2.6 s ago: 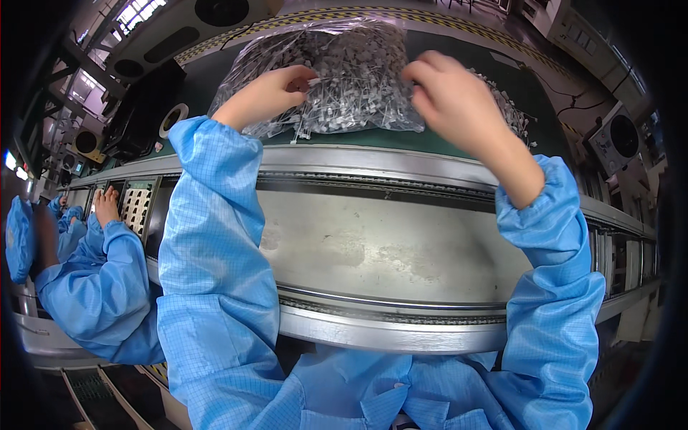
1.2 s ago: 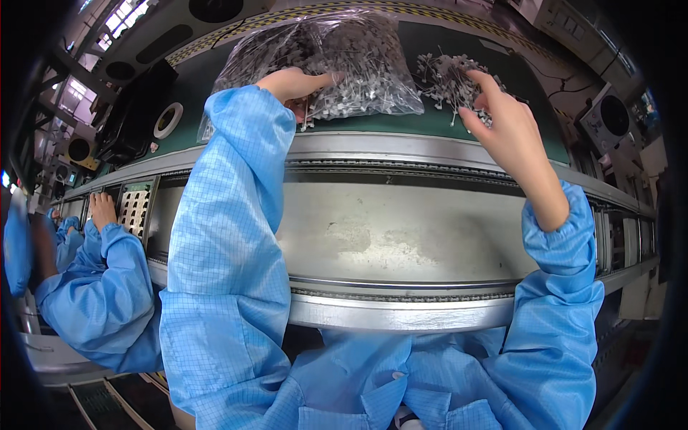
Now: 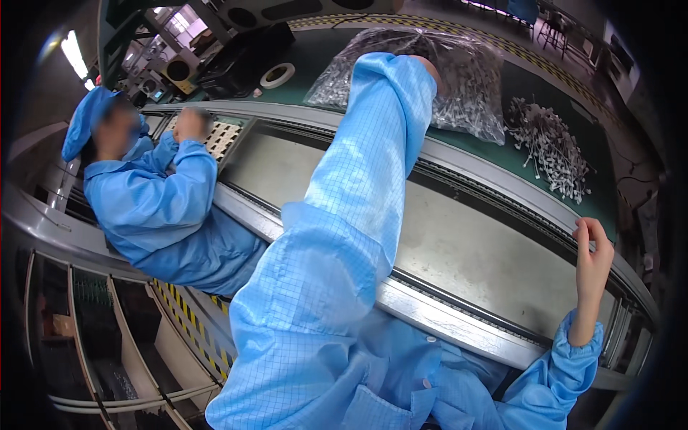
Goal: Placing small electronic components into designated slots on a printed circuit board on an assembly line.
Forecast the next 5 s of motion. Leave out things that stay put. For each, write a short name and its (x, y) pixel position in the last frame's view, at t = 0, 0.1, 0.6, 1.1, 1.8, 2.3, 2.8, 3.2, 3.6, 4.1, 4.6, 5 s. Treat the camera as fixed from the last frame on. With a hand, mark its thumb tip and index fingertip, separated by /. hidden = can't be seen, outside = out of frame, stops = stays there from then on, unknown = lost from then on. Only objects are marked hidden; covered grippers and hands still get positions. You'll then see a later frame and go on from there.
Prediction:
bunch of white connector wires: hidden hidden hidden hidden hidden (376, 39) (359, 19) outside (506, 59) (535, 123) hidden hidden
left hand: (443, 94)/(427, 80) (454, 97)/(438, 82) (452, 105)/(441, 92) (437, 92)/(427, 86) (415, 84)/(409, 70) (367, 50)/(367, 31) (359, 25)/(355, 28) outside (521, 78)/(505, 73) (513, 136)/(512, 106) (246, 155)/(235, 142) (230, 150)/(229, 147)
right hand: (583, 224)/(581, 226) (588, 232)/(585, 235) (585, 237)/(584, 240) (578, 231)/(576, 232) (572, 234)/(571, 236) (564, 230)/(563, 231) (571, 235)/(570, 236) (573, 234)/(570, 236) (572, 233)/(572, 232) (564, 240)/(563, 240) (553, 240)/(552, 240) (557, 240)/(556, 243)

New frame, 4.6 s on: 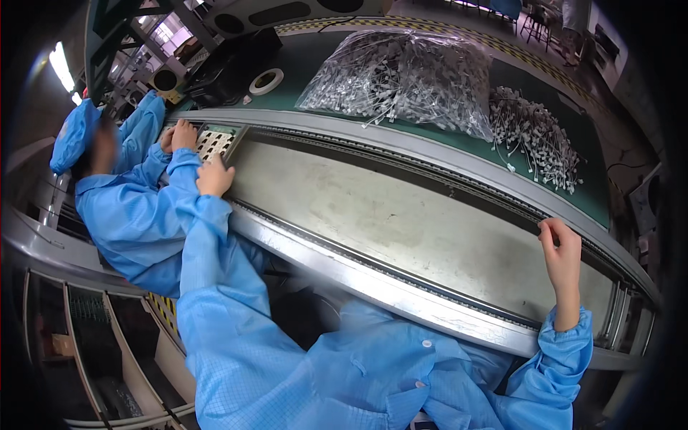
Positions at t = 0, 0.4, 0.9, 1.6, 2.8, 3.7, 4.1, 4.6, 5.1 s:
green carrier with circuit board panel: (215, 145) (213, 146) (244, 162) (328, 190) (506, 259) stops
white connector wire: hidden hidden hidden hidden hidden (555, 97) (521, 199) stops
white connector wire: hidden hidden hidden hidden hidden (496, 153) (518, 141) (484, 154) (472, 141)
left hand: (232, 167)/(220, 155) (216, 164)/(214, 161) (211, 158)/(210, 159) (271, 138)/(275, 150) (475, 133)/(480, 130) (485, 137)/(484, 130) (497, 122)/(489, 117) (480, 159)/(479, 152) (488, 187)/(484, 184)
right hand: (544, 226)/(544, 226) (548, 225)/(548, 228) (553, 228)/(551, 232) (547, 220)/(545, 221) (494, 146)/(497, 138) (558, 116)/(557, 110) (518, 228)/(519, 225) (517, 230)/(517, 226) (526, 246)/(513, 231)

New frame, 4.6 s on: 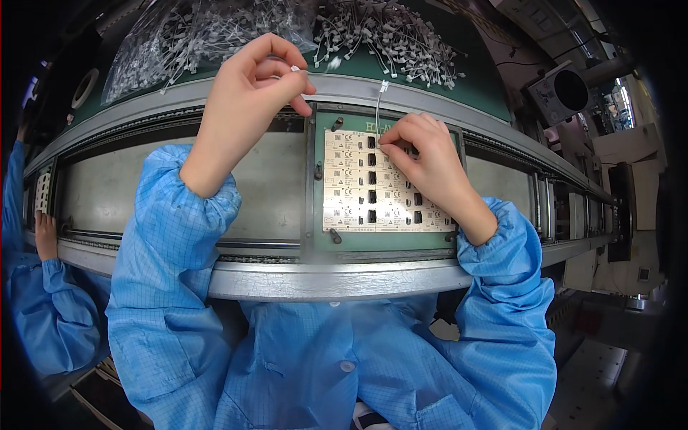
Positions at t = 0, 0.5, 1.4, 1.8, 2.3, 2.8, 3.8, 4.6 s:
white connector wire: (315, 68) (301, 58) (322, 117) (337, 118) (325, 86) (320, 106) (328, 110) (328, 110)
white connector wire: hidden hidden hidden (465, 19) (478, 86) (484, 105) (437, 123) (432, 122)
left hand: (303, 74)/(303, 66) (329, 107)/(321, 104) (316, 142)/(305, 139) (338, 143)/(324, 139) (327, 124)/(329, 115) (318, 140)/(320, 137) (310, 54)/(315, 50) outside
right hand: (389, 147)/(388, 143) (407, 164)/(384, 150) (411, 59)/(418, 60) (496, 7)/(490, 9) (503, 88)/(497, 82) (514, 111)/(507, 105) (433, 156)/(435, 149) (446, 164)/(431, 155)

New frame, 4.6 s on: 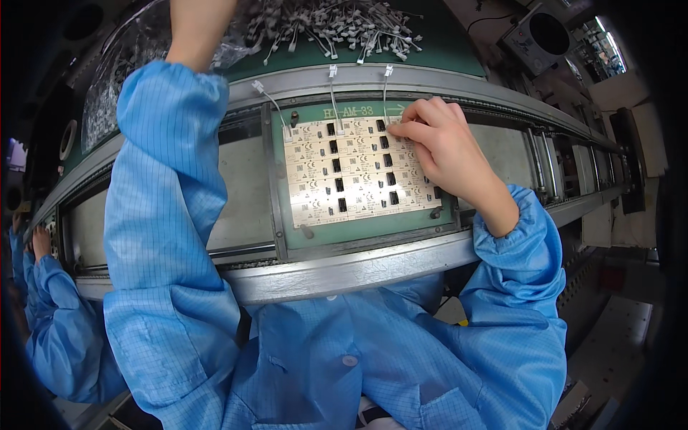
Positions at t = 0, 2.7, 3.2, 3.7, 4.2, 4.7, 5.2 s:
white connector wire: (385, 95) (400, 93) stops
white connector wire: hidden hidden hidden (403, 77) (371, 75) (354, 107) (351, 113)
left hand: outside (279, 148)/(278, 146) (285, 152)/(281, 153) (292, 139)/(287, 141) (240, 55)/(254, 32) (269, 27)/(268, 22) outside
right hand: (418, 136)/(399, 130) (492, 23)/(483, 30) (486, 34)/(476, 37) (436, 100)/(427, 84) (386, 120)/(386, 108) (365, 142)/(366, 138) (370, 146)/(367, 143)

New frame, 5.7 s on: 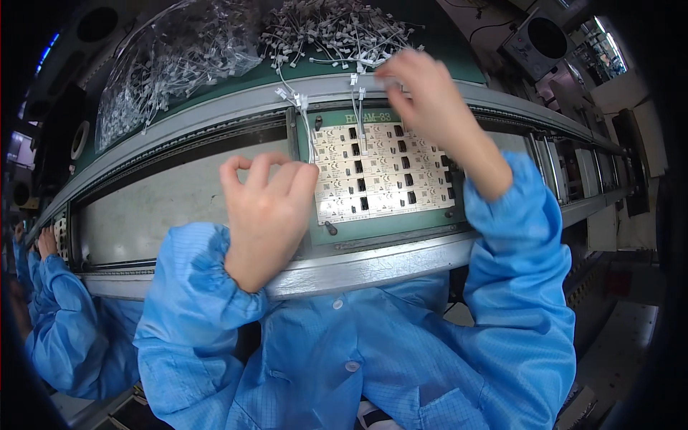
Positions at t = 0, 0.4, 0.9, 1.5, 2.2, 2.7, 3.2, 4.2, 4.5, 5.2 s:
white connector wire: hidden hidden hidden (399, 101) (368, 134) (369, 135) (376, 135) stops
white connector wire: hidden hidden hidden hidden hidden (253, 63) (273, 49) (322, 142) (323, 157) (318, 154)
left hand: (302, 187)/(307, 177) (308, 182)/(310, 178) (303, 178)/(306, 173) (267, 87)/(281, 75) (277, 93)/(288, 87) (238, 64)/(245, 56) (270, 110)/(272, 98) (303, 189)/(309, 177) (312, 203)/(321, 193) (308, 195)/(315, 188)
right hand: (387, 92)/(373, 80) (303, 62)/(306, 58) outside (417, 122)/(419, 117) (383, 168)/(382, 165) (390, 171)/(384, 165) (394, 146)/(383, 136) outside outside (475, 50)/(478, 48)

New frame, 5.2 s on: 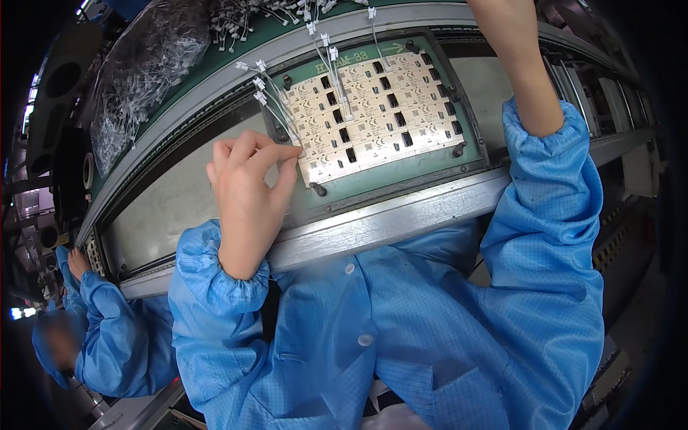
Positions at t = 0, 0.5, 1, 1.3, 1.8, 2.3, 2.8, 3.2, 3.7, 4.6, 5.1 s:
white connector wire: hidden hidden hidden outside (387, 51) (355, 63) (321, 96) (343, 91) (354, 100) (357, 81) hidden
white connector wire: hidden hidden hidden hidden hidden hidden hidden (255, 80) (257, 109) (301, 107) (290, 116)
left hand: (288, 163)/(293, 154) (293, 162)/(296, 155) (292, 160)/(295, 152) (297, 168)/(299, 162) (250, 79)/(250, 70) (246, 41)/(254, 22) (186, 8)/outside (238, 125)/(255, 94) (254, 140)/(251, 130) (327, 160)/(329, 151) (310, 171)/(312, 165)
right hand: outside outside outside outside (396, 81)/(395, 71) (379, 102)/(380, 93) (368, 125)/(359, 116) (389, 119)/(379, 113) (386, 135)/(377, 129) outside outside

